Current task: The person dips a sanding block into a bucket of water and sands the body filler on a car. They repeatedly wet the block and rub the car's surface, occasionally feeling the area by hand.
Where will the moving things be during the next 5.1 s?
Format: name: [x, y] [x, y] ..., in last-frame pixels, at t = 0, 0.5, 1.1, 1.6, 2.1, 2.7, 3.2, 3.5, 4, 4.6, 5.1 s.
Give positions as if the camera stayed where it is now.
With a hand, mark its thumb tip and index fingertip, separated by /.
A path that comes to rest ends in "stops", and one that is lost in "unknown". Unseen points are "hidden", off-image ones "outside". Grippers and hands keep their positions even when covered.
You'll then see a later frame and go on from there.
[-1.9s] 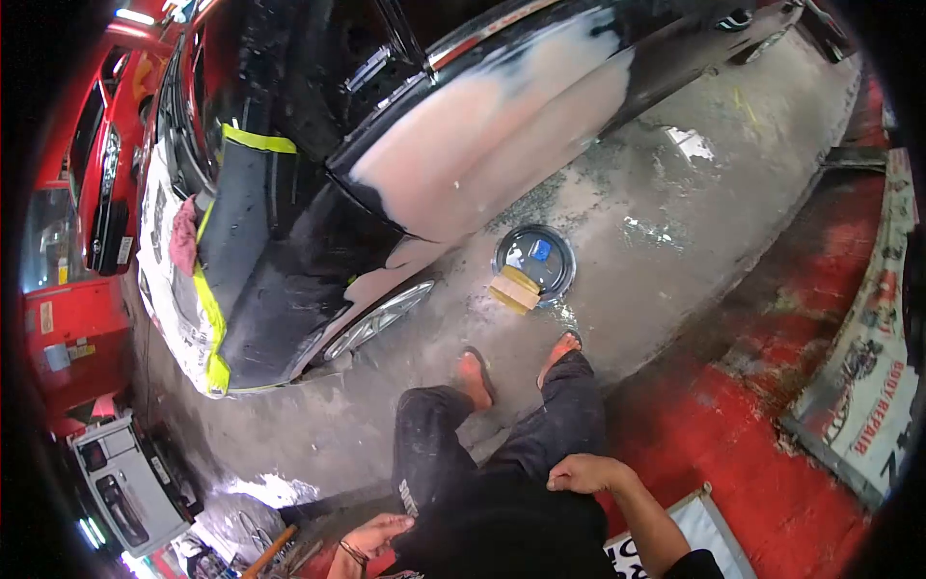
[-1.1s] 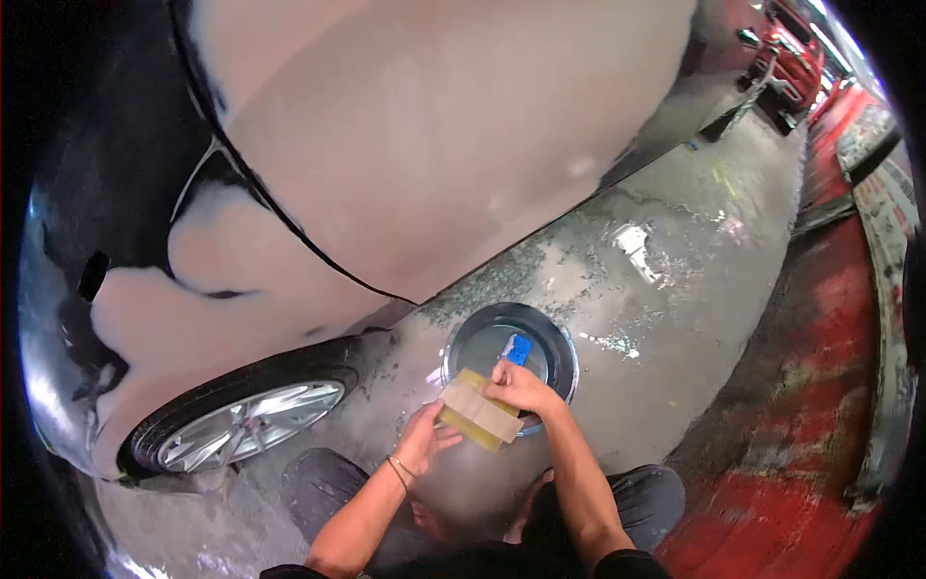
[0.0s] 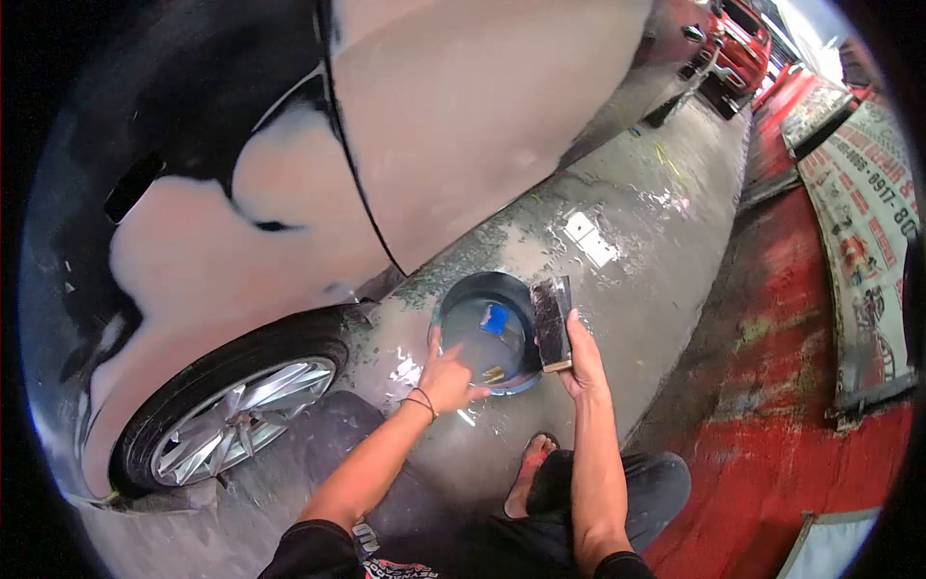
sanding block wrapped in sandpaper: [553, 324] [553, 284] [552, 271] [516, 176] [514, 169] [490, 192] [521, 192] [514, 191] [506, 212] [459, 232] [435, 239]
dark blue water bucket: [488, 334] [468, 382] [473, 404] stops
left hand: [486, 393]/[467, 376] [511, 432]/[485, 434] [499, 383]/[492, 394] [459, 12]/outside [433, 11]/outside [432, 16]/outside [440, 18]/outside [445, 23]/outside [427, 13]/outside [447, 23]/outside [440, 16]/outside
right hand: [569, 313]/[547, 315] [574, 281]/[552, 268] [563, 263]/[559, 262] [486, 190]/[526, 173] [486, 183]/[519, 169] [477, 204]/[504, 191] [535, 191]/[522, 182] [517, 183]/[511, 195] [504, 205]/[501, 219] [461, 227]/[469, 234] [426, 239]/[439, 238]

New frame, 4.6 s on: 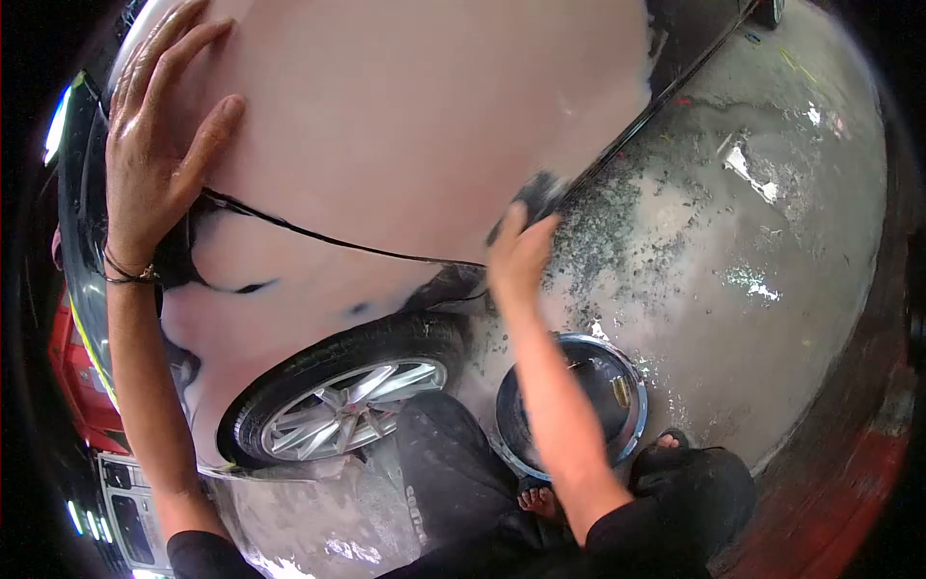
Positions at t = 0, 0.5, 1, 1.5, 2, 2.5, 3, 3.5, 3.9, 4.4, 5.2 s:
sanding block wrapped in sandpaper: [527, 208] [474, 230] [450, 217] [430, 208] [400, 256] [399, 249] [493, 205] [527, 199] [509, 209] [515, 222] [567, 160]
right hand: [516, 204]/[545, 207] [450, 236]/[485, 226] [431, 232]/[470, 215] [418, 220]/[462, 186] [391, 260]/[429, 224] [401, 248]/[444, 217] [466, 214]/[500, 207] [507, 195]/[535, 194] [493, 213]/[535, 189] [505, 220]/[534, 214] [557, 155]/[575, 161]

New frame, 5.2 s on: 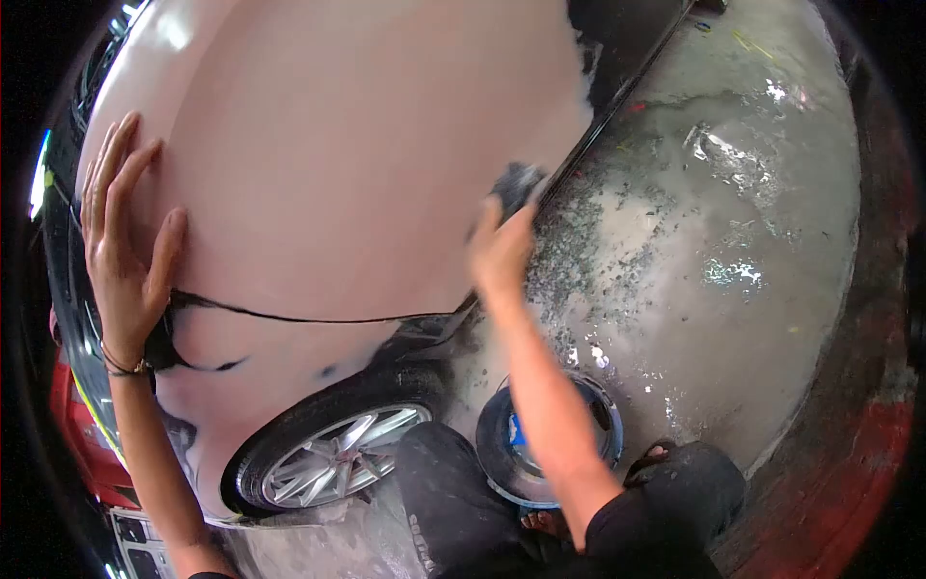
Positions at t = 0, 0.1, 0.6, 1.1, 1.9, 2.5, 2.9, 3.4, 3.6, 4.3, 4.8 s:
sanding block wrapped in sandpaper: [509, 198] [485, 211] [502, 160] [472, 175] [563, 94] [545, 146] [598, 127] [602, 128] [552, 178] [447, 287] [425, 305]
right hand: [498, 196]/[519, 197] [474, 211]/[496, 205] [489, 168]/[516, 169] [452, 192]/[487, 173] [542, 100]/[559, 105] [528, 146]/[558, 142] [583, 124]/[597, 136] [569, 143]/[589, 151] [538, 174]/[557, 179] [432, 293]/[465, 275] [411, 311]/[465, 285]

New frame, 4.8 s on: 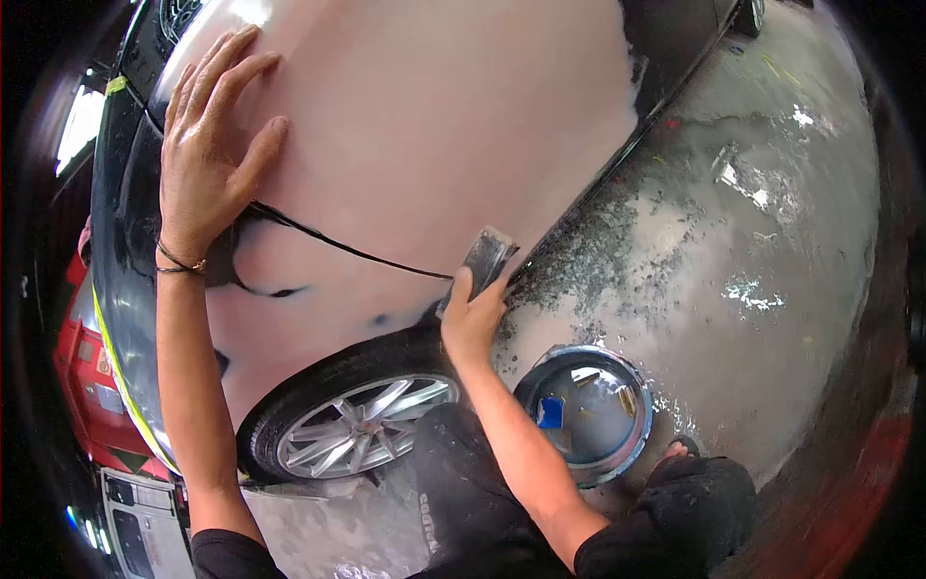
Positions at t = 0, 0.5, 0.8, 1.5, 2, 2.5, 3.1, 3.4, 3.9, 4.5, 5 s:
sanding block wrapped in sandpaper: [482, 268] [508, 253] [491, 241] [503, 210] [457, 204] [442, 211] [555, 165] [447, 271] [444, 253] [542, 155] [540, 207]
right hand: [469, 271]/[520, 254] [495, 247]/[526, 243] [469, 242]/[493, 237] [483, 221]/[514, 208] [435, 221]/[470, 198] [420, 221]/[461, 203] [533, 167]/[549, 174] [436, 278]/[469, 257] [432, 263]/[466, 238] [520, 158]/[537, 161] [526, 204]/[555, 201]

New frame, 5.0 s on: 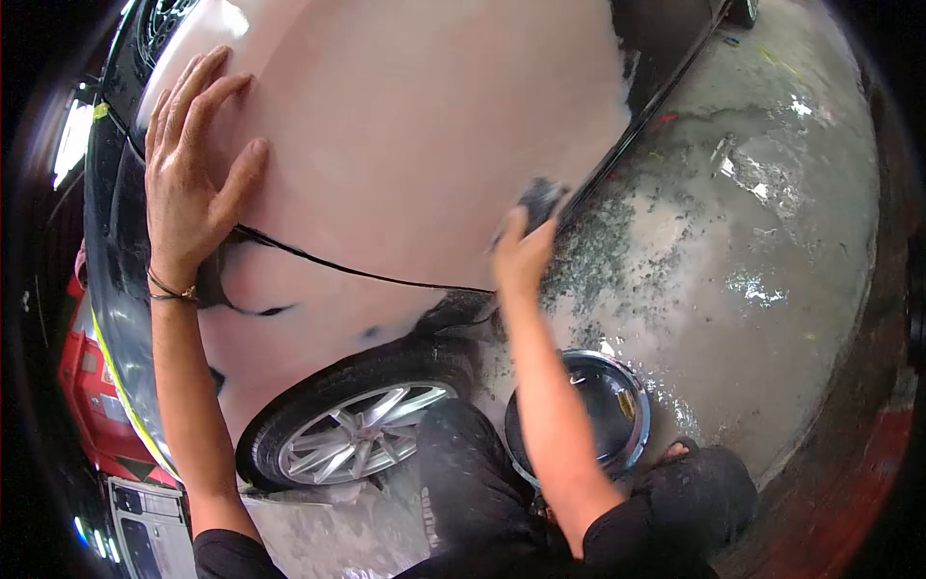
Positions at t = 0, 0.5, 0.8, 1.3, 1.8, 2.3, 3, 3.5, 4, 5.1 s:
sanding block wrapped in sandpaper: [531, 211] [558, 196] [500, 277] [480, 267] [462, 266] [474, 243] [582, 160] [589, 166] [606, 135] [631, 107]
left hand: [247, 139]/[246, 76] [252, 139]/[248, 77] [250, 140]/[247, 77] [251, 142]/[243, 78] [257, 141]/[249, 76] [251, 136]/[244, 75] [250, 135]/[244, 72] [253, 139]/[249, 71] [258, 135]/[248, 70] [270, 129]/[260, 51]
right hand: [516, 209]/[547, 204] [545, 193]/[572, 196] [485, 283]/[518, 270] [467, 262]/[512, 249] [442, 275]/[471, 269] [456, 251]/[485, 242] [569, 155]/[585, 163] [578, 164]/[596, 171] [591, 128]/[605, 140] [616, 106]/[632, 116]

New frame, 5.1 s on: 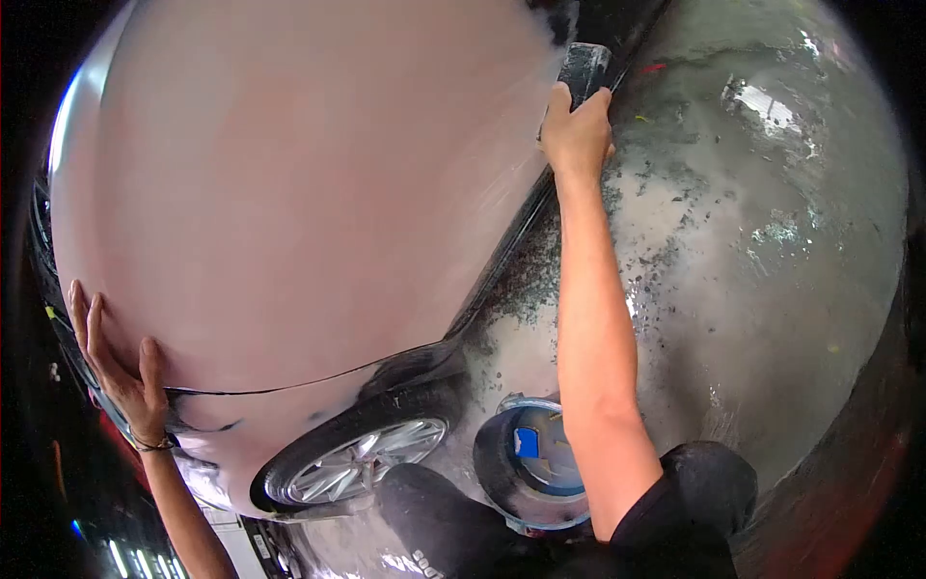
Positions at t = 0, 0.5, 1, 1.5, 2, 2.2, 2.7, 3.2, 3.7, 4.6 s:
sanding block wrapped in sandpaper: [577, 84] [569, 13] outside [555, 7] [564, 89] [431, 208] [460, 205] [475, 235] [512, 182] [575, 138]
right hand: [551, 89]/[582, 94] [543, 16]/[572, 31] outside [515, 13]/[555, 17] [540, 91]/[560, 104] [401, 229]/[441, 207] [426, 225]/[465, 202] [452, 244]/[494, 221] [491, 186]/[529, 176] [556, 138]/[578, 142]

